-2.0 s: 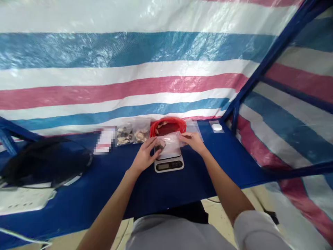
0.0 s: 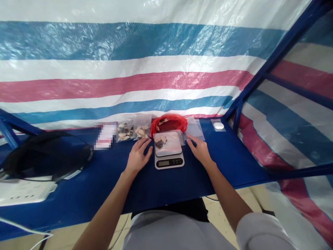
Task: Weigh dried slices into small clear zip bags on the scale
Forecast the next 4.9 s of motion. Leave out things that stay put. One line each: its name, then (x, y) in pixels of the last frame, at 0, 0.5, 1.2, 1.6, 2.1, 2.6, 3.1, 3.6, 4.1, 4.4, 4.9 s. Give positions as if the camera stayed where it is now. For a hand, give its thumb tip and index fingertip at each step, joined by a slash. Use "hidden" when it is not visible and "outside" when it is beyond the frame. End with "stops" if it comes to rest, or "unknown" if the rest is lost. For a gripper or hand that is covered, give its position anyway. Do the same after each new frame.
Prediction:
left hand: (151, 147)/(152, 140) (162, 144)/(164, 140) (173, 128)/(173, 128) (165, 127)/(164, 129) (163, 126)/(162, 128) (162, 128)/(161, 130) (161, 130)/(160, 131) (162, 132)/(162, 132) (162, 131)/(162, 132) (163, 132)/(163, 133) (164, 132)/(163, 133)
right hand: (187, 141)/(185, 137) (180, 140)/(179, 138) (179, 131)/(175, 132) (180, 128)/(179, 125) (176, 126)/(175, 128) (176, 127)/(176, 130) (175, 129)/(175, 131) (172, 130)/(172, 133) (173, 130)/(173, 136) (173, 130)/(173, 134) (170, 132)/(171, 134)

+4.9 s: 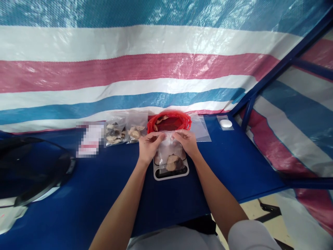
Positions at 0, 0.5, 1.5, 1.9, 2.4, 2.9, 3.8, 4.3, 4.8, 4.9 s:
clear zip bag filled with dried slices: (171, 153) (171, 154) (172, 154) (171, 154) (172, 155) (172, 156) (169, 156) (163, 145) (137, 122) (134, 120)
left hand: (165, 135)/(163, 135) (167, 136)/(166, 136) (166, 137)/(165, 136) (165, 136)/(163, 135) (165, 138)/(163, 137) (166, 139)/(164, 138) (166, 139)/(164, 138) (149, 130)/(150, 133) (116, 122)/(120, 122) (117, 126)/(120, 122)
right hand: (172, 134)/(172, 136) (173, 135)/(172, 137) (176, 134)/(175, 137) (174, 136)/(173, 140) (173, 137)/(171, 140) (172, 137)/(171, 140) (175, 138)/(174, 142) (165, 146)/(163, 139) (143, 121)/(142, 121) (138, 118)/(138, 119)

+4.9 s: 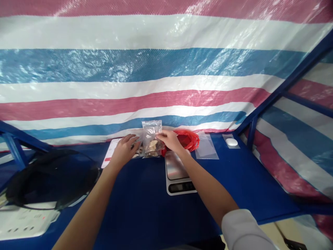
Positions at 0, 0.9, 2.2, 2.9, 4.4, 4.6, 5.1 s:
clear zip bag: hidden hidden hidden hidden (212, 154) (202, 153) (188, 156)
left hand: (140, 142)/(141, 139) (141, 145)/(142, 139) (164, 171)/(163, 160) (162, 170)/(162, 159) (176, 157)/(176, 153) (184, 150)/(183, 147) (183, 147)/(189, 149)
right hand: (156, 136)/(155, 137) (147, 149)/(146, 143) (201, 164)/(199, 155) (201, 163)/(199, 155) (212, 152)/(207, 150) (203, 151)/(198, 149) (193, 152)/(191, 152)

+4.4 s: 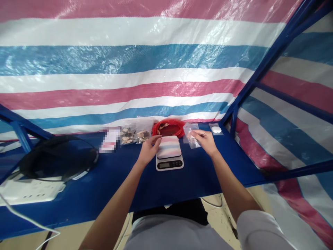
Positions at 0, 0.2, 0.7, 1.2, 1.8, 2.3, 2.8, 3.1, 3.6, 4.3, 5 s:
clear zip bag: (191, 136) (183, 134) (172, 138) (169, 135) (166, 135) (166, 136) (159, 140) (160, 140) (162, 141) (162, 143) (163, 141)
left hand: (162, 139)/(163, 137) (168, 132)/(169, 132) (169, 131)/(174, 133) (161, 129)/(161, 131) (159, 128)/(158, 125) (161, 133)/(160, 130) (156, 132)/(155, 128) (163, 128)/(162, 135) (164, 130)/(162, 136) (159, 135)/(156, 139) (171, 142)/(160, 123)
right hand: (191, 133)/(188, 133) (182, 132)/(180, 132) (174, 133)/(173, 134) (181, 130)/(178, 134) (170, 128)/(168, 129) (174, 123)/(171, 124) (166, 131)/(165, 132) (165, 132)/(164, 133) (166, 131)/(164, 131) (170, 132)/(169, 134) (166, 132)/(165, 133)

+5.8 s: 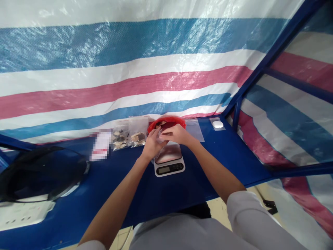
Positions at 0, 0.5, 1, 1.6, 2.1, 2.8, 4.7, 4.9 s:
clear zip bag: (161, 144) (160, 143) (154, 142) (153, 138) (153, 138) (152, 138) (154, 147) (151, 145)
left hand: (167, 140)/(163, 126) (168, 142)/(159, 125) (160, 136)/(154, 128) (158, 135)/(154, 126) (158, 134)/(154, 125) (157, 134)/(154, 125) (160, 143)/(156, 132) (157, 142)/(153, 132)
right hand: (160, 138)/(160, 139) (160, 135)/(158, 135) (169, 127)/(166, 126) (163, 126)/(159, 124) (164, 127)/(162, 125) (162, 127)/(159, 124) (164, 137)/(160, 134) (169, 132)/(165, 131)

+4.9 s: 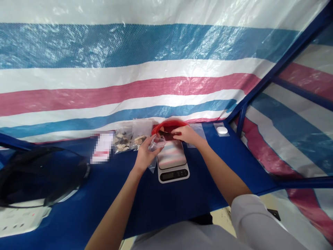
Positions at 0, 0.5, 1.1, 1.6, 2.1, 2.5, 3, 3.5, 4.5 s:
clear zip bag: (156, 149) (155, 148) (155, 147) (160, 151) (162, 155) (160, 155) (158, 152) (155, 150) (155, 148)
dark-edged dried slice: hidden hidden (163, 133) (166, 138) (163, 143) (160, 147) hidden hidden hidden
left hand: (162, 146)/(158, 135) (160, 145)/(157, 134) (161, 143)/(158, 133) (166, 147)/(162, 134) (170, 149)/(168, 138) (169, 149)/(166, 136) (165, 148)/(160, 135) (162, 146)/(157, 135) (160, 145)/(156, 133)
right hand: (174, 136)/(170, 135) (164, 135)/(162, 130) (167, 132)/(164, 130) (172, 136)/(168, 136) unknown

